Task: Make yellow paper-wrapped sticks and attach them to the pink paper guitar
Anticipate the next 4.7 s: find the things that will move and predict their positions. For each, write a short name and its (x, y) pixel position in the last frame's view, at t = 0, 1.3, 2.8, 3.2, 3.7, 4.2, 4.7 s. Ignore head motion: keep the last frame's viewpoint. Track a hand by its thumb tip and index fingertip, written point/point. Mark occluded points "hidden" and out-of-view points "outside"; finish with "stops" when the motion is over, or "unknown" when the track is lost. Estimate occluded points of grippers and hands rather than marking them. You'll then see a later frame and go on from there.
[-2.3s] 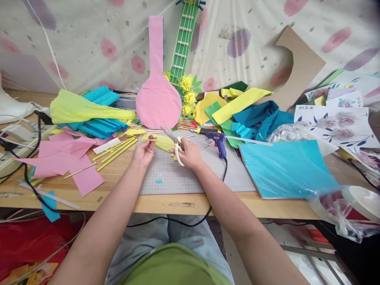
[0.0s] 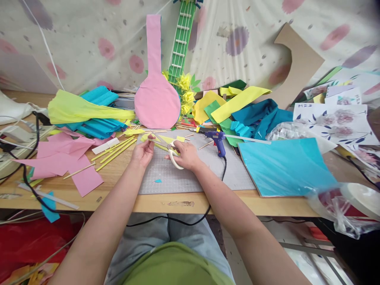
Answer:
white-handled scissors: (171, 151) (176, 147) (180, 145) (174, 152) stops
short yellow paper-wrapped stick: (152, 140) (160, 133) (160, 140) stops
left hand: (149, 141)/(149, 133) (156, 140)/(157, 135) (159, 141)/(164, 141) (160, 144)/(161, 151) (159, 144)/(161, 149) (162, 145)/(164, 147) (161, 145)/(163, 147)
right hand: (166, 155)/(174, 151) (173, 150)/(180, 148) (174, 148)/(180, 148) (169, 155)/(177, 153) stops

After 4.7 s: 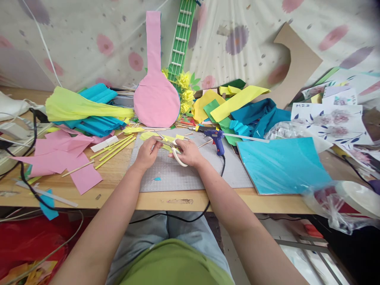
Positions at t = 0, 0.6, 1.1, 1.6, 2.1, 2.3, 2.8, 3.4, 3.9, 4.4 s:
white-handled scissors: (174, 150) (173, 147) (174, 149) (177, 145) (174, 150) (174, 148) (173, 150) (173, 149) (172, 151) (179, 142)
right hand: (169, 153)/(177, 151) (171, 150)/(178, 151) (169, 155)/(177, 152) (172, 150)/(179, 149) (170, 155)/(178, 152) (171, 152)/(179, 152) (169, 155)/(176, 152) (170, 153)/(179, 152) (167, 156)/(175, 152) (177, 144)/(183, 145)

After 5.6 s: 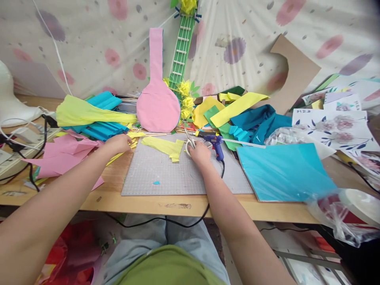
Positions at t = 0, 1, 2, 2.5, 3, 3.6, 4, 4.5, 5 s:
white-handled scissors: (189, 143) (189, 144) (188, 145) (185, 146) (183, 147) (178, 149) (180, 151) stops
left hand: (131, 150)/(131, 143) (130, 146)/(125, 143) (128, 136)/(126, 136) (117, 143)/(116, 140) (126, 145)/(121, 141) (155, 139)/(150, 142) (142, 137)/(142, 145) (142, 139)/(140, 143) (124, 143)/(122, 139)
right hand: (189, 146)/(194, 145) (190, 149)/(194, 145) (190, 149)/(194, 143) (186, 150)/(190, 145) (184, 151)/(188, 145) (177, 149)/(180, 147) (195, 135)/(193, 136) (176, 117)/(181, 115) (174, 112)/(178, 111)

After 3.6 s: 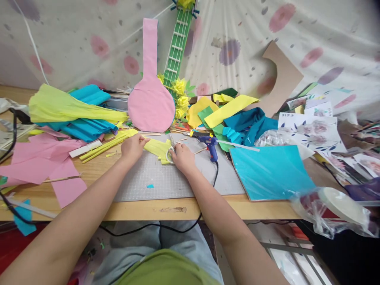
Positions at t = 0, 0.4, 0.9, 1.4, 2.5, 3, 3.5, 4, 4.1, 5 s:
pink paper guitar: (151, 102) (151, 102) (150, 102) (149, 100) (166, 122) (173, 129) (146, 168) stops
yellow paper-wrapped stick: hidden hidden hidden hidden hidden hidden hidden (145, 149) (147, 152) (169, 159)
yellow paper-wrapped stick: hidden hidden hidden hidden hidden (113, 124) (93, 105) (139, 147) (142, 148) (132, 153)
left hand: (148, 140)/(143, 143) (134, 137)/(134, 145) (135, 139)/(132, 143) (114, 143)/(112, 139) (104, 146)/(107, 142) (119, 118)/(116, 123) (99, 91)/(103, 97) (151, 140)/(154, 138) (155, 143)/(157, 140) (149, 144)/(149, 146)
right hand: (172, 150)/(175, 148) (190, 136)/(188, 137) (170, 117)/(175, 115) (169, 112)/(172, 110) (192, 135)/(194, 135) (204, 133)/(202, 132) (164, 143)/(165, 147) (169, 132)/(169, 133) (163, 135)/(163, 134) (170, 141)/(172, 139)

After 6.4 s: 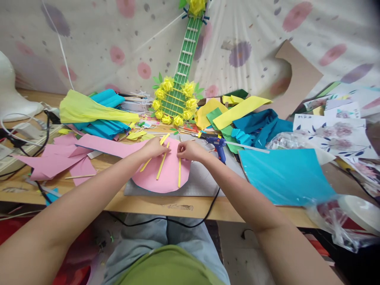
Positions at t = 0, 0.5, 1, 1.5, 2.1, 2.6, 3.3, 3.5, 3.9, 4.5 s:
yellow paper-wrapped stick: (179, 170) (163, 162) (173, 158) (180, 165) (173, 169) (177, 167) stops
yellow paper-wrapped stick: (163, 162) (150, 155) (162, 163) (163, 161) (163, 164) stops
yellow paper-wrapped stick: (153, 154) (137, 148) (160, 147) (162, 139) (165, 141) (165, 141) (152, 153) (152, 153) (156, 151) (158, 149)
left hand: (170, 151)/(163, 147) (158, 142)/(152, 139) (178, 143)/(171, 142) (167, 151)/(162, 150) (166, 154)/(162, 155) (167, 152)/(164, 154) (169, 153)/(164, 154) (171, 154)/(165, 155) stops
right hand: (179, 156)/(179, 155) (165, 149)/(164, 149) (171, 150)/(175, 153) (182, 154)/(183, 155) (181, 157)/(177, 159) (183, 155)/(178, 159) (193, 148)/(188, 143) (190, 150)/(187, 149) stops

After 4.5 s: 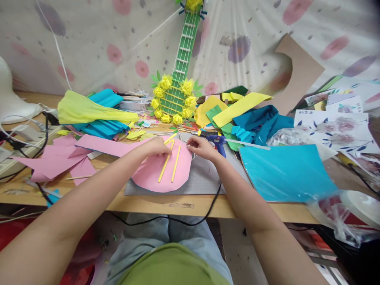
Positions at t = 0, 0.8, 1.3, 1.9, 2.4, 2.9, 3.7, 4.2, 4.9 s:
yellow paper-wrapped stick: (158, 148) (158, 148) (147, 148) (145, 153) (157, 160) stops
yellow paper-wrapped stick: hidden hidden (151, 146) (168, 135) (183, 139) (183, 142) (181, 144) stops
left hand: (171, 154)/(165, 156) (172, 155)/(166, 157) (162, 134)/(165, 137) (160, 141)/(158, 143) (167, 153)/(163, 145) (166, 152)/(160, 146) (162, 152)/(161, 147) stops
right hand: (190, 148)/(187, 147) (190, 148)/(188, 146) (174, 133)/(176, 136) (178, 121)/(183, 124) (192, 128)/(195, 128) (193, 130)/(195, 131) (190, 131)/(194, 131) stops

